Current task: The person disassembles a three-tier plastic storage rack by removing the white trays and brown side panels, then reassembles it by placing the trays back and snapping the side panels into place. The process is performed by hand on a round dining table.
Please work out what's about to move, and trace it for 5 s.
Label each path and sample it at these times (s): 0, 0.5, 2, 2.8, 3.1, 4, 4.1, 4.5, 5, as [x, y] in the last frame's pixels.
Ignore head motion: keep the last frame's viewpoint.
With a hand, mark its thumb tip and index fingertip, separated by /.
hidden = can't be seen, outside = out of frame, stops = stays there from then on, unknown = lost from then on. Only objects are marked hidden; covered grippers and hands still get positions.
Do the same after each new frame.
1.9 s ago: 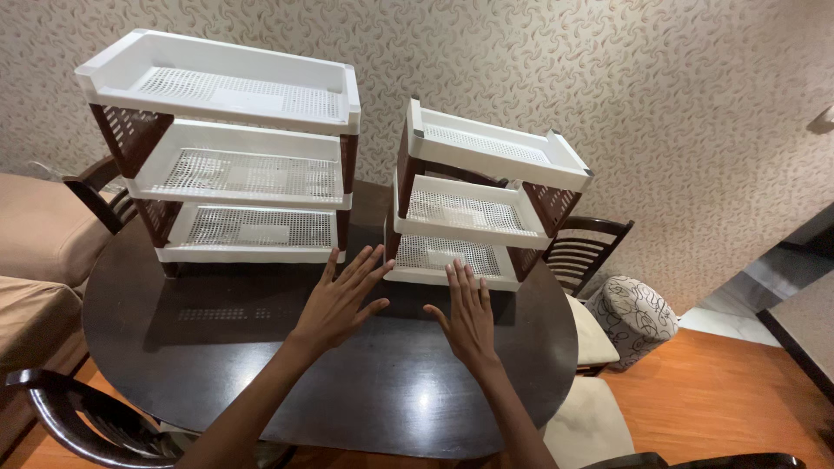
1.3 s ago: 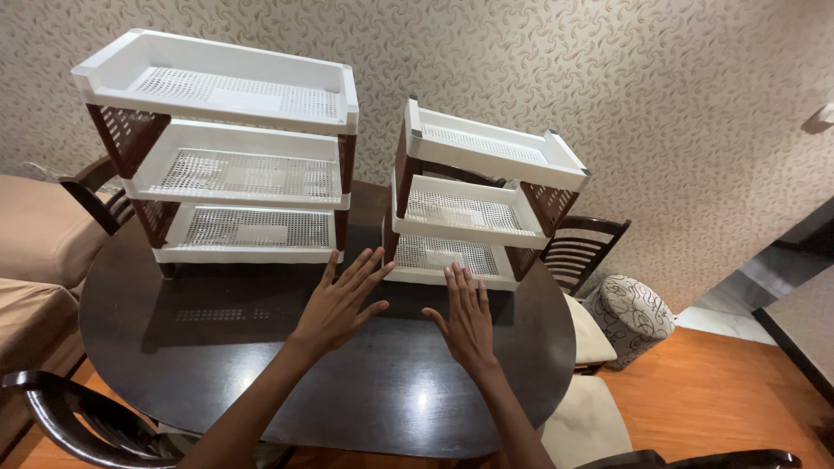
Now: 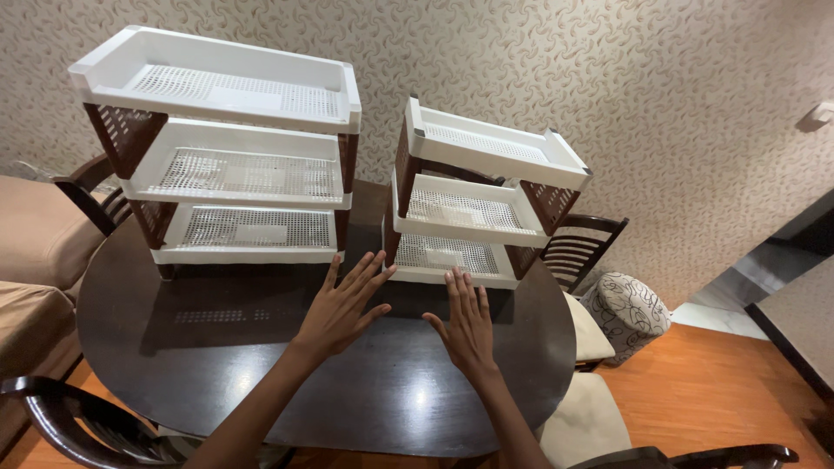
small white and brown plastic rack: [468, 214] [468, 214] [468, 214] [469, 216] [468, 222] [477, 225] stops
left hand: [390, 313]/[393, 266] [390, 304]/[394, 261] [439, 175]/[414, 133] [397, 195]/[388, 198] [398, 202]/[392, 211] [431, 202]/[402, 177] [431, 204]/[403, 179] [425, 204]/[404, 181] [423, 205]/[410, 181]
right hand: [423, 317]/[450, 274] [428, 306]/[459, 266] [528, 203]/[557, 174] [583, 197]/[602, 167] [582, 198]/[602, 174] [438, 192]/[447, 157] [439, 189]/[447, 161] [417, 179]/[442, 184] [422, 176]/[442, 183]

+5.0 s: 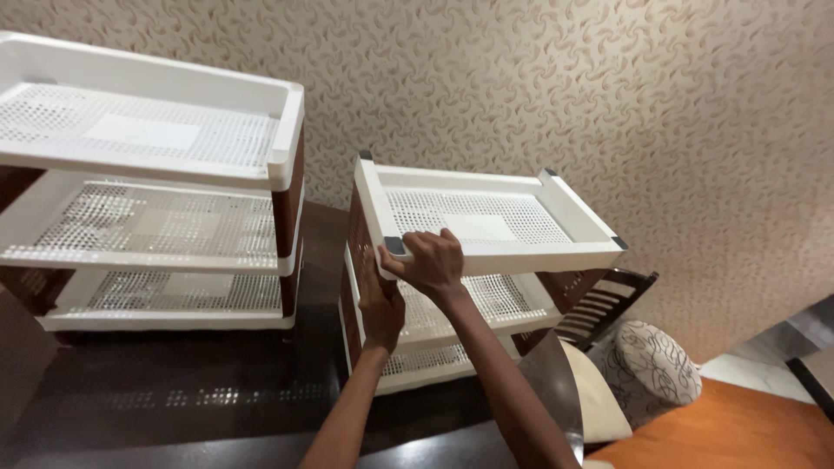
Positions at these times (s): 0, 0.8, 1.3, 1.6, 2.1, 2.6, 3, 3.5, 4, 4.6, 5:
small white and brown plastic rack: [463, 307] [458, 303] [461, 303] [460, 301] [460, 302] [454, 300] [459, 297] [452, 297] [440, 300] [431, 300] [365, 299]
white tray with grey corners: [478, 219] [482, 213] [484, 211] [487, 214] [481, 213] [480, 213] [477, 213] [476, 217] [461, 221] [460, 225] [406, 228]
brown slotted side panel: [568, 287] [569, 272] [572, 272] [575, 272] [573, 279] [567, 280] [567, 280] [562, 282] [562, 289] [543, 352] [482, 357]
left hand: [387, 282]/[369, 253] [433, 267]/[385, 233] [425, 281]/[385, 237] [420, 283]/[404, 249] [392, 276]/[370, 239] [396, 273]/[379, 233] [383, 263]/[363, 223] [429, 281]/[414, 227] [424, 265]/[367, 217] [327, 192]/[291, 162] [453, 397]/[441, 350]
right hand: [385, 248]/[412, 257] [415, 250]/[440, 258] [422, 235]/[443, 247] [425, 245]/[454, 256] [392, 241]/[419, 252] [395, 233]/[418, 246] [376, 232]/[406, 243] [576, 270]/[594, 279] [581, 280]/[586, 268] [539, 335]/[552, 350] [430, 407]/[451, 377]

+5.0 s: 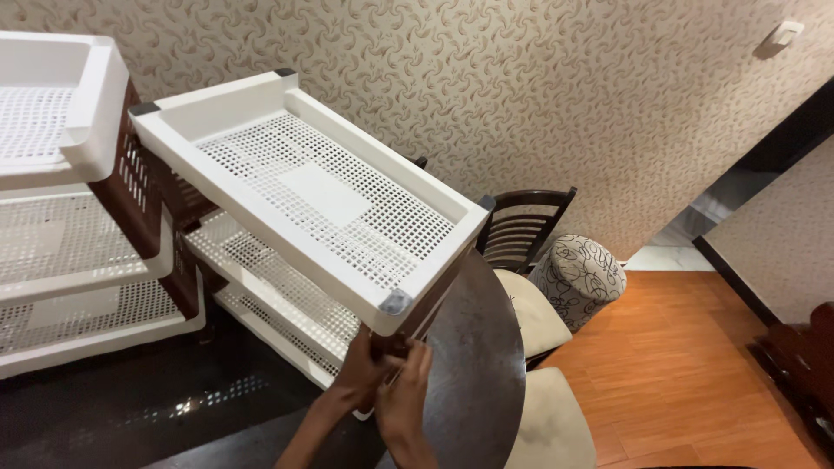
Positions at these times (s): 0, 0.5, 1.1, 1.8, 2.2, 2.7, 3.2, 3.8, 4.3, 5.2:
small white and brown plastic rack: [293, 280] [316, 275] [349, 264] [346, 257] [355, 257] [357, 256] [370, 254] stops
white tray with grey corners: [317, 195] [340, 191] [361, 168] [363, 164] [364, 157] [369, 155] [371, 149] [381, 161] stops
brown slotted side panel: [427, 313] [437, 312] [430, 283] [428, 281] [431, 283] [435, 282] [395, 279] [367, 283] [358, 279] [357, 276]
left hand: [405, 358]/[388, 313] [429, 331]/[426, 315] [387, 266]/[392, 285] [404, 270]/[394, 283] [409, 272]/[402, 284] [407, 270]/[398, 259] [352, 269]/[350, 244] [315, 249]/[249, 221] [418, 280]/[415, 261] [418, 282]/[418, 260]
right hand: [383, 374]/[399, 340] [402, 367]/[422, 331] [357, 264]/[390, 255] [369, 246]/[401, 244] [368, 240]/[397, 241] [364, 236]/[395, 235] [465, 264]/[489, 218] [433, 263]/[466, 220] [441, 259]/[448, 219] [440, 245]/[446, 215]

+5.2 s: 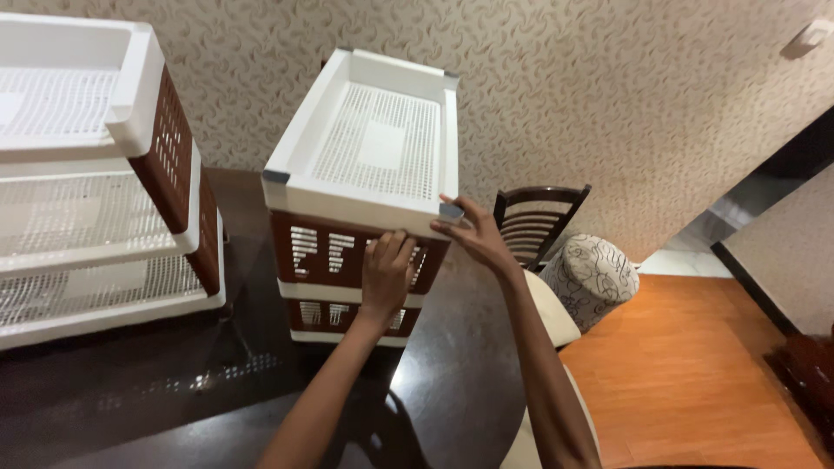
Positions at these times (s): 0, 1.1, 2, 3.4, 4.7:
white tray with grey corners: [377, 143] [384, 137] [489, 107] [505, 323] [466, 346]
left hand: [411, 266]/[412, 244] [371, 208]/[356, 171] [468, 187]/[428, 166] [519, 407]/[522, 383] [308, 323]/[253, 277]
right hand: [432, 229]/[440, 202] [433, 193]/[439, 166] [587, 226]/[559, 206] [574, 370]/[560, 375] [379, 298]/[398, 275]

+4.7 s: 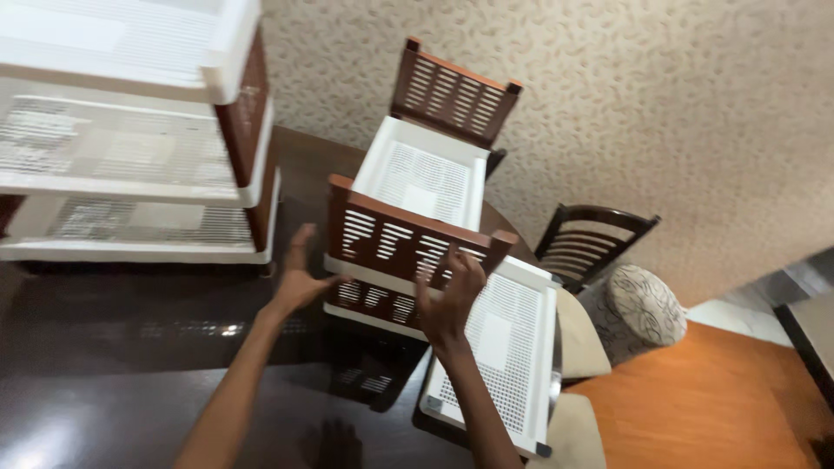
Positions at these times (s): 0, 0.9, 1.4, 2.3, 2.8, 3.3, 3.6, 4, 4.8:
small white and brown plastic rack: [420, 202] [370, 197] [378, 205] stops
brown slotted side panel: [408, 246] [408, 246] [443, 248] [453, 247] [458, 249] [456, 249] [458, 245] [460, 239] [466, 242]
left hand: [348, 282]/[308, 224] [375, 288]/[371, 256] [394, 288]/[400, 271] [379, 303]/[399, 269] [386, 299]/[395, 269] [384, 302]/[393, 272] [387, 299]/[390, 273] [394, 302]/[397, 270] [394, 300]/[399, 277]
right hand: [424, 276]/[449, 259] [413, 244]/[461, 234] [377, 272]/[416, 280] [394, 299]/[378, 279] [401, 303]/[406, 285] [398, 293]/[400, 284] [398, 284]/[398, 279] [398, 297]/[401, 274] [407, 286]/[406, 270]

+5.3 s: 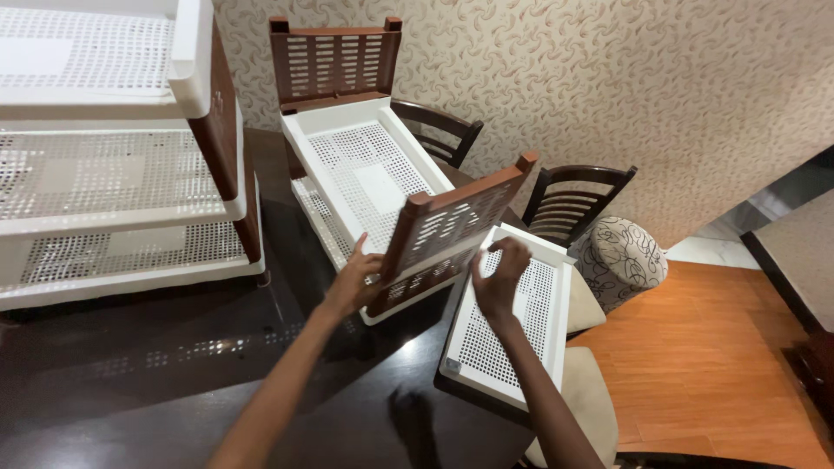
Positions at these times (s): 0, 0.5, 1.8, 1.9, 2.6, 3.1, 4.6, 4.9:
small white and brown plastic rack: [375, 193] [371, 188] [371, 175] [369, 179] [369, 176] [368, 176] [361, 188] [363, 188]
brown slotted side panel: [455, 221] [386, 227] [365, 214] [355, 221] [351, 215] [347, 218] [551, 275] [535, 302]
left hand: [388, 282]/[396, 271] [307, 273]/[316, 256] [432, 271]/[424, 278] [431, 273]/[424, 271] [395, 284]/[396, 275] [386, 290]/[387, 287] [426, 269]/[394, 252] [421, 268]/[395, 251]
right hand: [474, 253]/[488, 247] [454, 262]/[458, 230] [442, 247]/[438, 225] [436, 250]/[432, 227] [424, 255]/[426, 224] [423, 261]/[420, 234] [512, 328]/[515, 323] [505, 325]/[504, 319]

